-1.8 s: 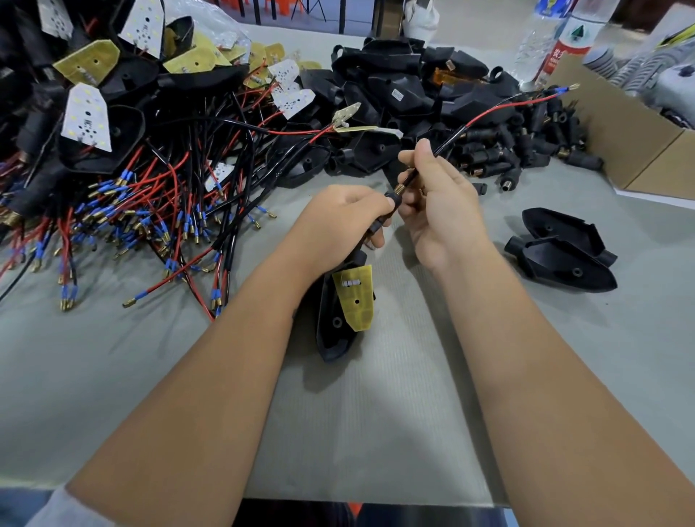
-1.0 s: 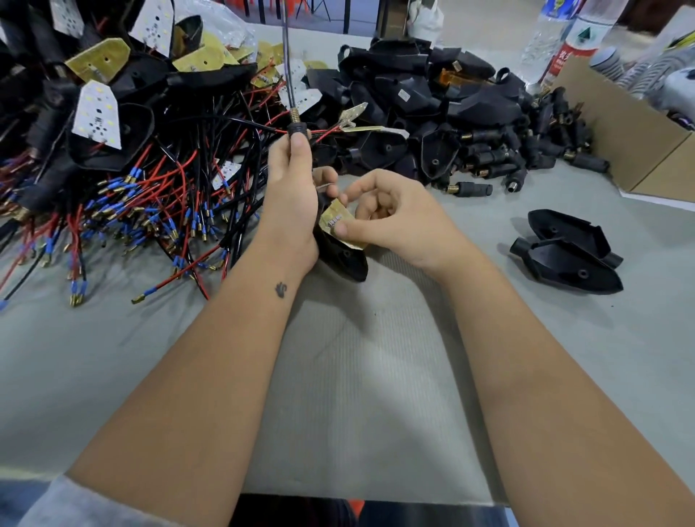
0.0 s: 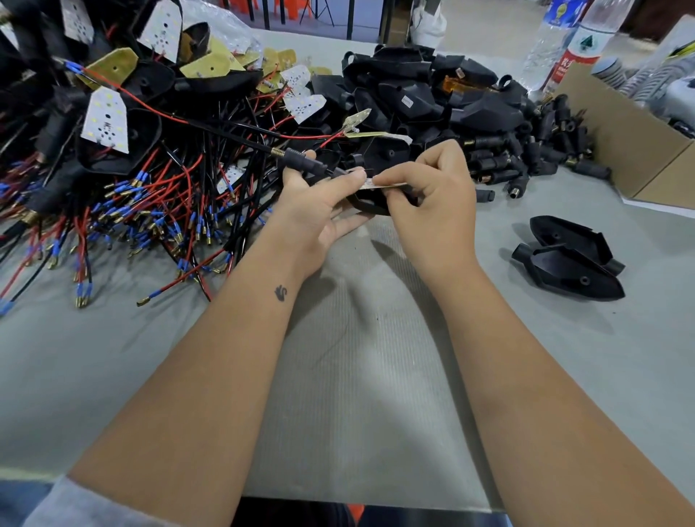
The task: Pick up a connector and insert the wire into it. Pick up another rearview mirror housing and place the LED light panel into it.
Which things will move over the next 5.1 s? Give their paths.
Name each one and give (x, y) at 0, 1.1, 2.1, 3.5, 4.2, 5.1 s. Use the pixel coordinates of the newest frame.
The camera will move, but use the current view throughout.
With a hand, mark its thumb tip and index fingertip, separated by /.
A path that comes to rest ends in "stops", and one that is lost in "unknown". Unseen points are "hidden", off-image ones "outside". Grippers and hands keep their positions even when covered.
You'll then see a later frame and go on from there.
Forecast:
black mirror housing: (380, 202) (416, 180) (432, 171) (438, 99) outside (145, 68)
LED panel with wire: (378, 184) (413, 173) (440, 161) (451, 85) outside (136, 55)
black cylindrical connector: (303, 163) (350, 170) (374, 174) (361, 108) outside (53, 106)
left hand: (360, 181)/(321, 157) (325, 152)/(327, 184) (370, 182)/(371, 161) (329, 110)/(333, 125) outside (30, 131)/(21, 121)
right hand: (394, 184)/(375, 176) (422, 163)/(427, 163) (465, 151)/(441, 161) (439, 83)/(423, 95) outside (290, 152)/(274, 162)

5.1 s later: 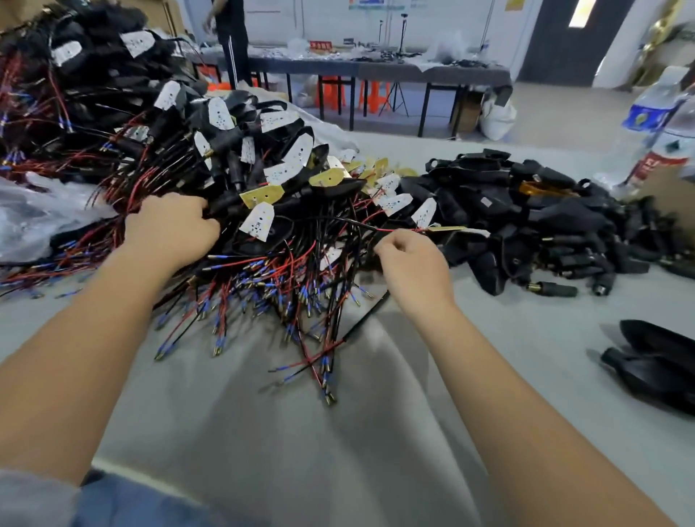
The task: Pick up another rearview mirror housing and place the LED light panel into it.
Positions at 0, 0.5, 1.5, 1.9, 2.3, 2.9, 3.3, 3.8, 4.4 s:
LED panel with wire: (424, 213) (435, 185) (652, 303) (646, 311) (653, 311) (664, 321) (670, 325) (674, 325) (688, 339)
black mirror housing: hidden (389, 264) (389, 264) (411, 267) (439, 281) (444, 273) (435, 277) (448, 279) (455, 274)
left hand: (207, 222)/(200, 213) (329, 223)/(351, 226) (468, 282)/(463, 291) (402, 275)/(418, 256) (434, 275)/(449, 256) (432, 274)/(451, 267) (425, 288)/(428, 267) (436, 281)/(440, 268) (442, 286)/(449, 258)
right hand: (387, 246)/(372, 252) (408, 268)/(400, 256) (496, 258)/(484, 270) (491, 262)/(470, 270) (505, 258)/(479, 266) (473, 273)/(468, 272) (484, 270)/(477, 270) (478, 276)/(482, 276) (485, 271)/(483, 268)

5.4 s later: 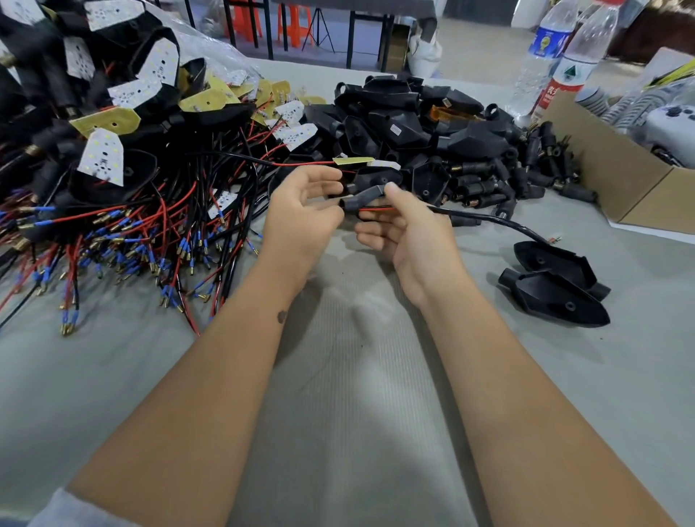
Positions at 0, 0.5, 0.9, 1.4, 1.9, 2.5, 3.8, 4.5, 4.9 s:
LED panel with wire: (555, 240) (558, 241) (545, 240) (539, 233) (527, 232) (513, 233) (464, 180) (409, 165) (400, 167)
black mirror housing: (371, 198) (375, 191) (365, 198) (384, 211) (376, 223) (383, 211) (384, 213) (374, 194) (385, 197)
left hand: (333, 213)/(341, 178) (345, 197)/(348, 189) (328, 200)/(329, 196) (349, 228)/(377, 208) (351, 230)/(339, 234) (358, 213)/(352, 208) (375, 217)/(359, 227) (361, 208)/(353, 202) (357, 206)/(352, 207)
right hand: (384, 189)/(367, 200) (399, 182)/(370, 200) (437, 184)/(410, 193) (429, 182)/(401, 203) (393, 192)/(382, 216) (409, 188)/(405, 204) (403, 182)/(394, 198) (383, 188)/(357, 209) (407, 181)/(423, 170)

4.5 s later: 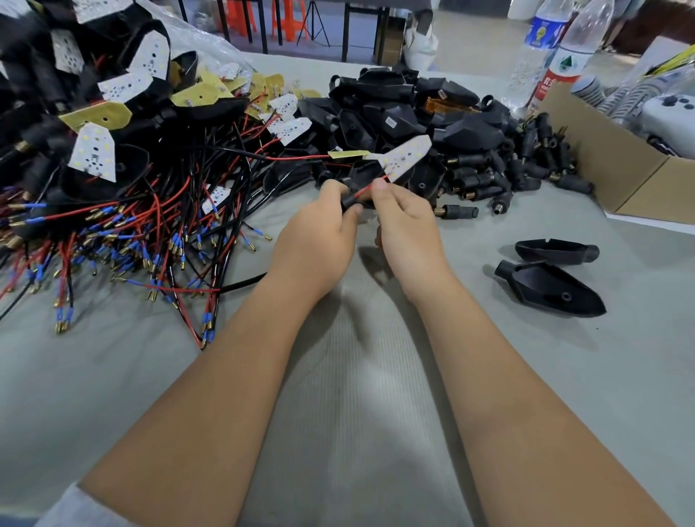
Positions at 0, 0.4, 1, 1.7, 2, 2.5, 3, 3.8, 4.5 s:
LED panel with wire: (404, 156) (395, 159) (406, 186) (398, 197) (409, 189) (412, 196) (406, 193) (422, 191) (353, 243)
black mirror housing: (369, 187) (380, 190) (390, 198) (402, 198) (412, 191) (414, 196) (409, 192) (427, 192) (353, 243)
left hand: (357, 201)/(348, 196) (353, 199)/(348, 200) (360, 214)/(362, 202) (372, 210)/(370, 195) (379, 209)/(375, 193) (379, 213)/(377, 183) (383, 210)/(377, 175) (354, 191)/(360, 167) (276, 151)/(297, 150)
right hand: (378, 181)/(353, 202) (403, 173)/(419, 162) (423, 171)/(418, 173) (403, 183)/(413, 169) (384, 189)/(396, 187) (388, 182)/(395, 189) (392, 186)/(397, 182) (417, 189)/(426, 187) (353, 229)/(362, 214)

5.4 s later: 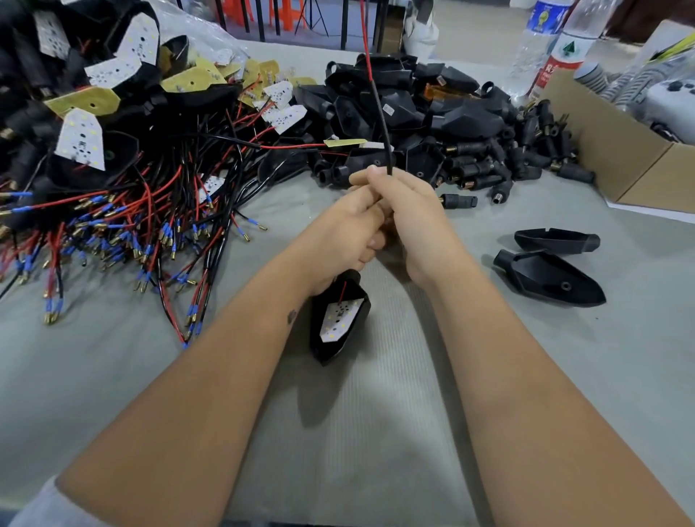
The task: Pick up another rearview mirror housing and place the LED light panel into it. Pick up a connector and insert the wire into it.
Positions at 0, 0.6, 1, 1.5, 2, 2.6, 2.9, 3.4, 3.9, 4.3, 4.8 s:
LED panel with wire: (340, 319) (321, 335) (321, 365) (332, 390) (331, 399) (332, 421) (330, 436) (317, 479) (318, 483) (318, 484) (320, 489)
black mirror housing: (338, 319) (325, 331) (326, 362) (329, 387) (327, 394) (327, 414) (325, 429) (318, 465) (318, 467) stops
black cylindrical connector: (458, 201) (458, 201) (458, 201) (458, 201) (451, 198) (421, 201) (395, 175) (406, 168) (390, 174) stops
left hand: (386, 196)/(402, 206) (357, 188)/(368, 217) (292, 152)/(316, 152) (295, 161)/(320, 165) (310, 172)/(334, 170) (323, 181)/(329, 178) (317, 187)/(326, 174) (360, 185)/(367, 190) (363, 191)/(366, 194) (345, 199)/(362, 192) (362, 201)/(354, 179)
right hand: (369, 172)/(353, 189) (374, 184)/(364, 206) (339, 220)/(347, 240) (330, 220)/(338, 248) (447, 196)/(455, 173) (432, 214)/(429, 202) (391, 194)/(398, 177) (406, 179)/(400, 160) (387, 180)/(387, 167) (378, 188)/(388, 164) (381, 185)/(390, 165)

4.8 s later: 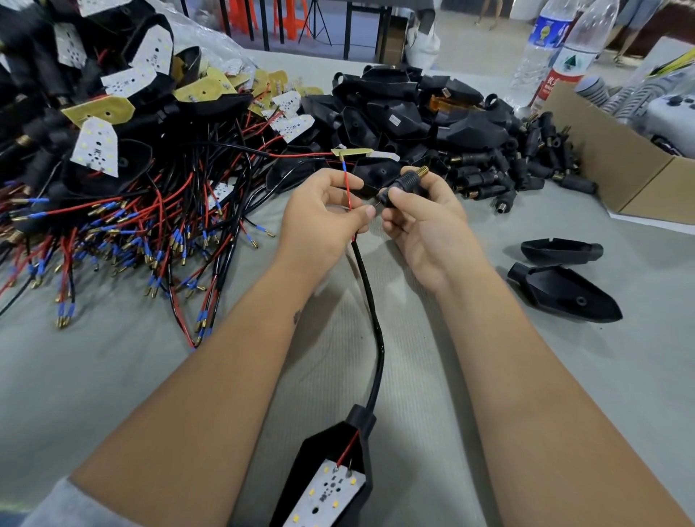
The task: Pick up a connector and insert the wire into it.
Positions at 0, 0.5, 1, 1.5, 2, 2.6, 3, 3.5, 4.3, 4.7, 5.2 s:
LED panel with wire: (326, 497) (324, 499) (326, 499) (327, 487) (324, 487) (328, 461) (320, 453) (322, 456) (326, 447) (332, 446) (331, 451)
black mirror housing: (325, 480) (323, 483) (323, 482) (325, 473) (322, 474) (328, 460) (324, 459) (324, 458) (327, 449) stops
black cylindrical connector: (399, 188) (397, 191) (397, 193) (388, 196) (388, 200) (399, 194) (401, 192) (396, 193) (397, 188) (395, 191) (389, 194)
left hand: (369, 210)/(361, 188) (368, 212)/(361, 191) (372, 208)/(372, 195) (367, 221)/(363, 194) (365, 220)/(368, 190) (335, 173)/(345, 178) (356, 196)/(364, 208) (349, 192)/(353, 205) (360, 198)/(365, 205) (365, 203)/(365, 210) (363, 210)/(372, 212)
right hand: (387, 194)/(396, 175) (381, 194)/(398, 182) (383, 197)/(393, 186) (376, 207)/(382, 187) (411, 176)/(388, 177) (427, 180)/(407, 179) (429, 181)/(410, 178) (425, 178)/(405, 177) (426, 176)/(408, 173) (425, 174)/(406, 177) (415, 176)/(397, 180)

